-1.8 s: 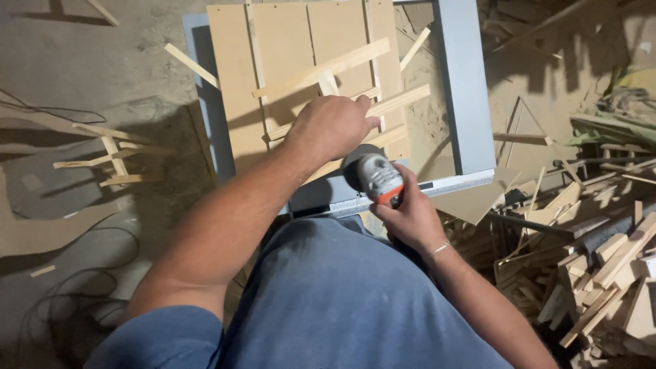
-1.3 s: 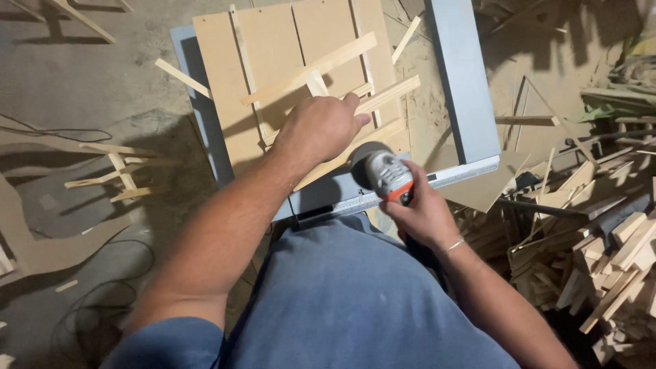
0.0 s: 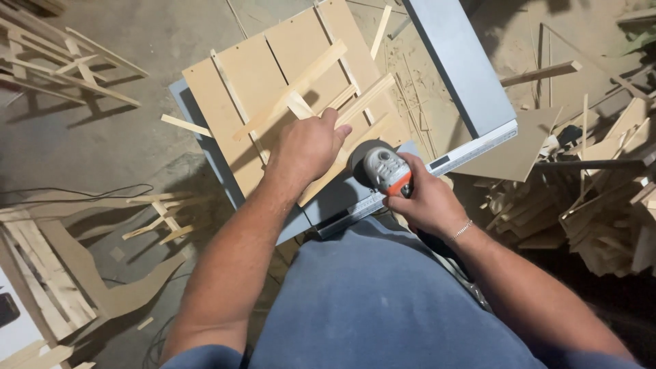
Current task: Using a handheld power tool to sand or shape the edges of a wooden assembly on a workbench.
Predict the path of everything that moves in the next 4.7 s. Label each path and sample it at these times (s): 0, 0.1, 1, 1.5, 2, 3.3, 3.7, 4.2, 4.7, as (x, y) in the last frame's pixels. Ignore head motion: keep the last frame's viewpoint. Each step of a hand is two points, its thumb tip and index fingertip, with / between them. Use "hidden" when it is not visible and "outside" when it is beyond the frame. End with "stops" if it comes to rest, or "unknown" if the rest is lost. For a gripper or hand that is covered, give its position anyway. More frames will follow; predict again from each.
grey and orange angle grinder: (391, 175) (385, 181) (394, 173) (383, 175) (380, 174) (373, 168) (423, 171) (449, 174) (457, 171)
wooden slat assembly: (316, 124) (315, 124) (315, 123) (313, 122) (313, 123) (312, 124) (312, 124) (315, 122) (300, 102)
left hand: (346, 130)/(328, 128) (347, 130)/(329, 128) (343, 126)/(327, 126) (343, 126)/(326, 125) (342, 125)/(326, 125) (343, 125)/(327, 123) (340, 119)/(321, 116) (323, 106)/(305, 106) (275, 87)/(261, 70)
right hand: (383, 206)/(397, 157) (382, 209)/(391, 163) (395, 202)/(402, 154) (385, 203)/(390, 154) (384, 202)/(386, 152) (375, 196)/(379, 146) (405, 198)/(433, 150) (444, 201)/(457, 156) (456, 198)/(461, 153)

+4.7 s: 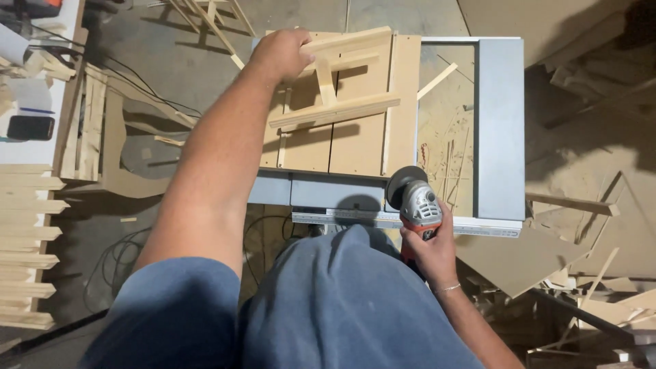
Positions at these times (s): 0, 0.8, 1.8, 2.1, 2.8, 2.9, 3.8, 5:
grey and orange angle grinder: (420, 210) (388, 164) (374, 150) (366, 148) (362, 145) (368, 149) (367, 155) (351, 154)
wooden slat assembly: (326, 84) (322, 109) (312, 111) (311, 109) (316, 107) (317, 106) (313, 108) (310, 111)
left hand: (311, 60)/(309, 43) (339, 97)/(332, 95) (327, 97)/(322, 103) (328, 97)/(322, 104) (330, 96)/(323, 102) (330, 95)/(323, 102) (328, 97)/(322, 106) (327, 101)/(323, 107)
right hand: (404, 231)/(434, 199) (379, 199)/(392, 144) (377, 179)/(376, 130) (367, 182)/(363, 129) (366, 174)/(362, 126) (369, 179)/(366, 130) (373, 185)/(369, 136) (358, 183)/(354, 135)

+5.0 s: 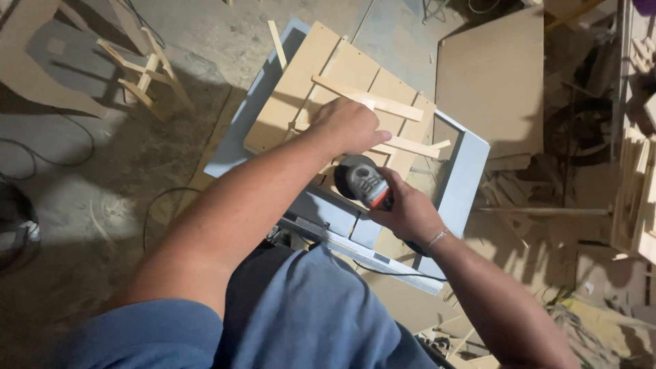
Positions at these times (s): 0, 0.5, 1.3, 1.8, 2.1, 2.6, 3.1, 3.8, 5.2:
grey and orange angle grinder: (370, 188) (370, 184) (378, 183) (384, 185) (376, 178) (373, 194) (384, 211) (384, 183) (411, 250)
right hand: (368, 217)/(378, 171) (368, 213)/(378, 168) (374, 211)/(385, 166) (375, 211)/(388, 167) (365, 209)/(380, 163) (365, 224)/(377, 177) (378, 239)/(391, 196) (371, 212)/(392, 169) (393, 268)/(422, 239)

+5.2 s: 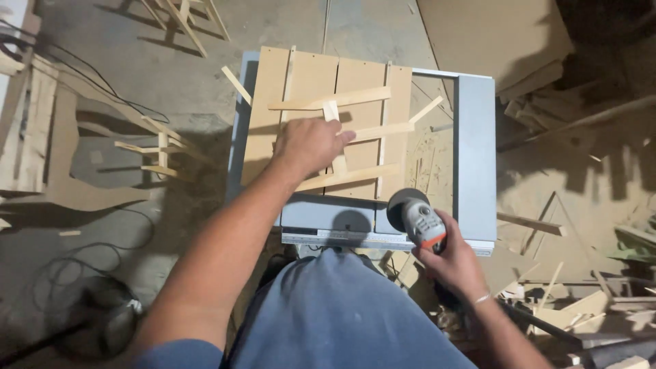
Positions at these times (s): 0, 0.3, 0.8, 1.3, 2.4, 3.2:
grey and orange angle grinder: (424, 228) (431, 246) (433, 252) (431, 243) (440, 241) (434, 244)
wooden slat assembly: (336, 137) (333, 122) (330, 102) (329, 97) (334, 140) (329, 116)
left hand: (350, 137)/(340, 136) (341, 83)/(323, 96) (328, 78)/(322, 58) (332, 120)/(335, 118) (343, 135)/(326, 130) (331, 81)/(312, 96)
right hand: (411, 253)/(434, 212) (418, 269)/(441, 233) (420, 273)/(447, 241) (415, 262)/(446, 234) (429, 261)/(453, 234) (422, 262)/(447, 236)

